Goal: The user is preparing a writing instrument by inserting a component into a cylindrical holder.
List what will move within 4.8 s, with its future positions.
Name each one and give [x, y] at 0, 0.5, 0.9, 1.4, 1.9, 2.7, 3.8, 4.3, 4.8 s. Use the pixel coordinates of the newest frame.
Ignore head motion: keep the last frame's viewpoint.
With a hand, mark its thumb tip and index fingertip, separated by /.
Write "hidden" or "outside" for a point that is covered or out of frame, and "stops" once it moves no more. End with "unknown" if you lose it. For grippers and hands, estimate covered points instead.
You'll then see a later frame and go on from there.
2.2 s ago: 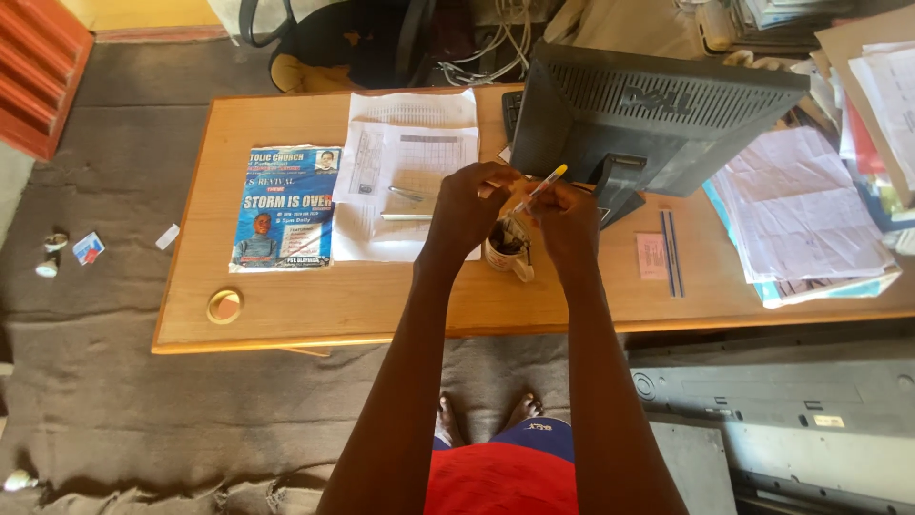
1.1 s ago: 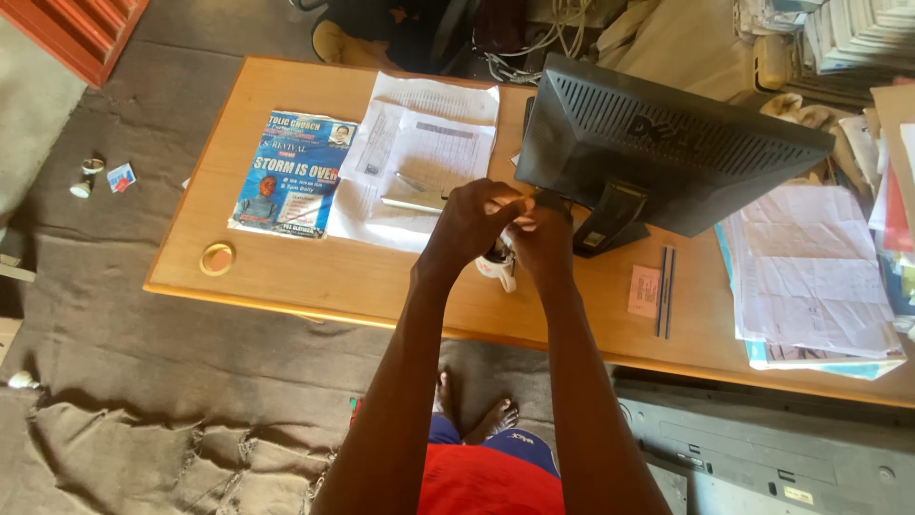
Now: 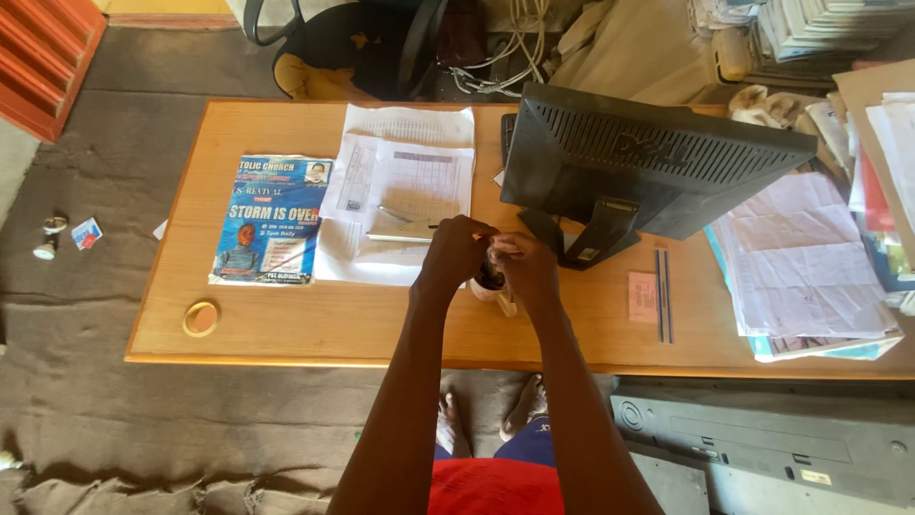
pen with yellow cap: [493, 252] [493, 253] [492, 249] [494, 247] [498, 251] [505, 267] stops
left hand: [491, 238]/[498, 231] [485, 240]/[494, 236] [488, 232]/[495, 224] [494, 234]/[496, 224] [498, 237]/[500, 227] [502, 236]/[508, 224] [492, 247]/[486, 224] [480, 318]/[472, 292] [292, 428]/[280, 398]
right hand: [497, 252]/[498, 238] [507, 248]/[504, 239] [505, 254]/[498, 243] [501, 263]/[507, 256] [503, 253]/[506, 251] [518, 246]/[517, 240] [532, 239]/[524, 223] [537, 292]/[524, 264] [362, 364]/[351, 336]

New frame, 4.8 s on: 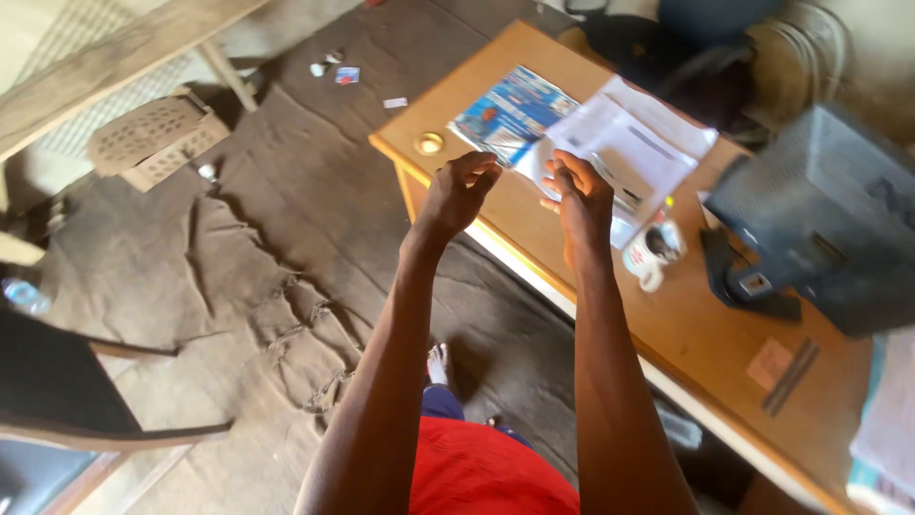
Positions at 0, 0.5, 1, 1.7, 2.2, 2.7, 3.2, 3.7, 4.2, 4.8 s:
left hand: [496, 172]/[493, 159] [383, 102]/[381, 91] [296, 50]/[302, 47] outside outside outside outside outside outside outside/[310, 0]
right hand: [559, 166]/[554, 155] [427, 86]/[425, 79] [346, 16]/[347, 12] outside outside outside outside outside outside outside

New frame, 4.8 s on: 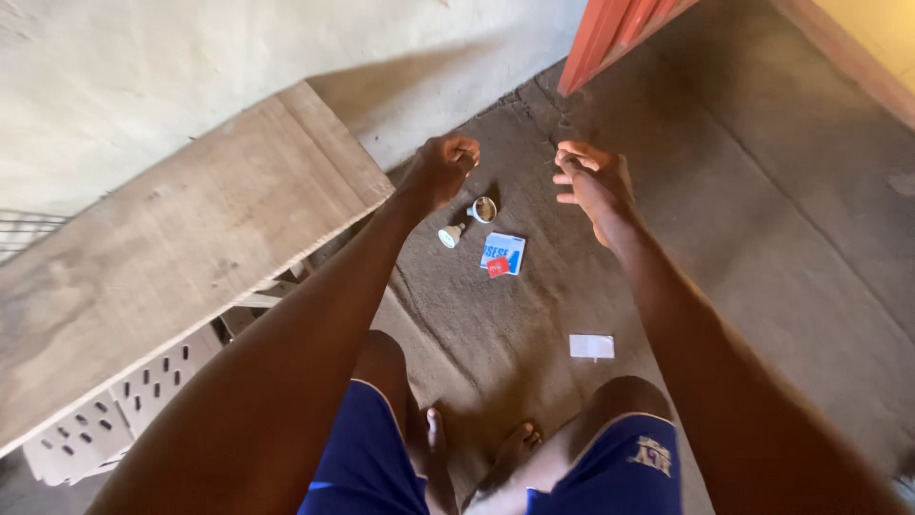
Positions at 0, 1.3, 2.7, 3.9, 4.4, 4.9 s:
small red card: [497, 267] [497, 267] [498, 237] [666, 160] [775, 134] outside
left hand: [475, 153]/[477, 149] [475, 238]/[466, 232] [480, 235]/[482, 227] [653, 132]/[655, 127] [738, 129]/[740, 93] outside
right hand: [564, 155]/[562, 145] [498, 235]/[502, 225] [510, 234]/[508, 224] [725, 153]/[717, 130] outside outside

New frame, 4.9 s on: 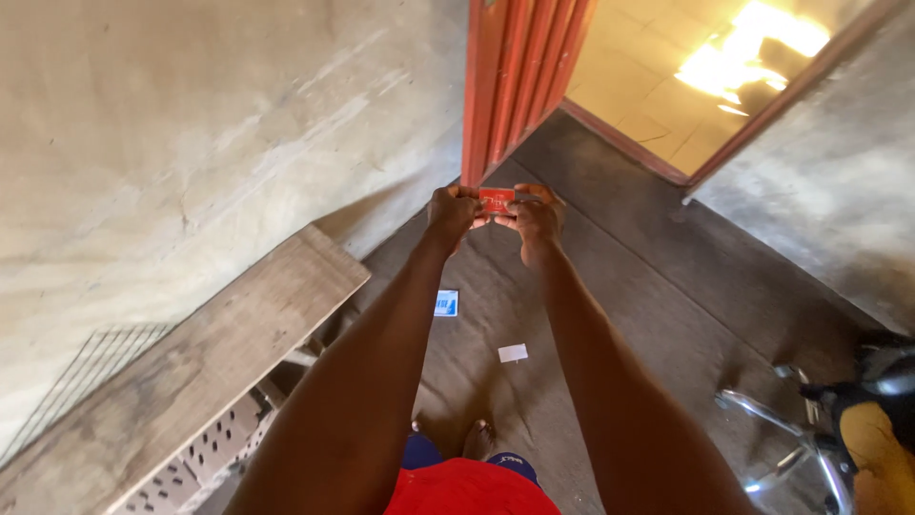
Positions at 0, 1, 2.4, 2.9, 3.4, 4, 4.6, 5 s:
small red card: [496, 202] [665, 204] outside outside outside outside hidden outside
left hand: [478, 200]/[480, 197] [644, 204]/[652, 185] outside outside outside outside unknown
right hand: [508, 200]/[513, 188] [680, 214]/[696, 206] outside outside unknown

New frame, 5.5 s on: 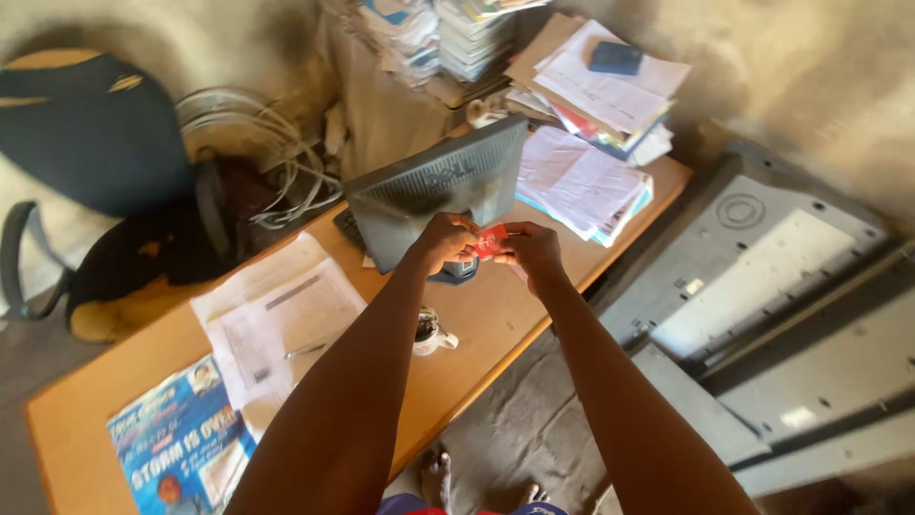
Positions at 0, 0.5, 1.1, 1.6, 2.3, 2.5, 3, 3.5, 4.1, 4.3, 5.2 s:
small red card: [490, 242] [458, 252] [436, 275] [433, 278] [429, 276] [429, 276] hidden hidden hidden hidden hidden
left hand: [481, 239]/[480, 234] [439, 250]/[441, 246] [419, 270]/[422, 267] [422, 272]/[423, 269] [426, 285]/[426, 276] [433, 277]/[427, 275] [414, 264]/[418, 261] [432, 271]/[435, 265] [476, 273]/[475, 270] [488, 276]/[488, 275] [525, 305]/[512, 278]
right hand: [502, 240]/[500, 231] [467, 249]/[467, 245] [443, 271]/[443, 263] [440, 276]/[444, 271] [438, 290]/[432, 286] [435, 289]/[431, 284] [435, 258]/[431, 255] [451, 267]/[448, 264] [496, 258]/[490, 257] [512, 259]/[508, 257] [544, 277]/[539, 260]

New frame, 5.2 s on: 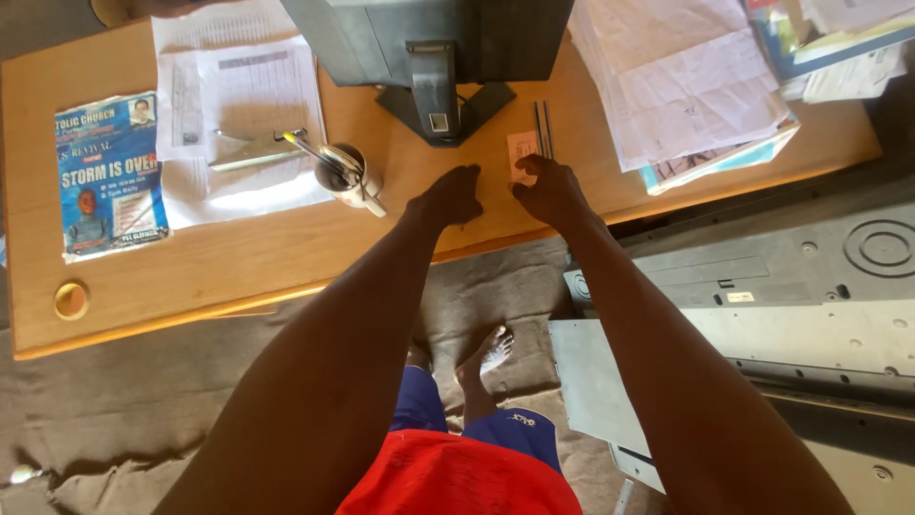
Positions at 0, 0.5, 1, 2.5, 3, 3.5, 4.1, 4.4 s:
small pink card: [523, 152] [523, 152] [500, 169] [483, 169] hidden hidden [478, 175] [475, 167]
left hand: [474, 210]/[479, 172] [470, 214]/[481, 198] [470, 213]/[488, 190] [457, 227]/[469, 202] unknown
right hand: [513, 187]/[521, 162] [499, 201]/[509, 171] [499, 225]/[496, 189] [484, 228]/[494, 170] [485, 195]/[483, 151] [499, 185]/[496, 150] [479, 165]/[487, 148] [474, 164]/[482, 153]

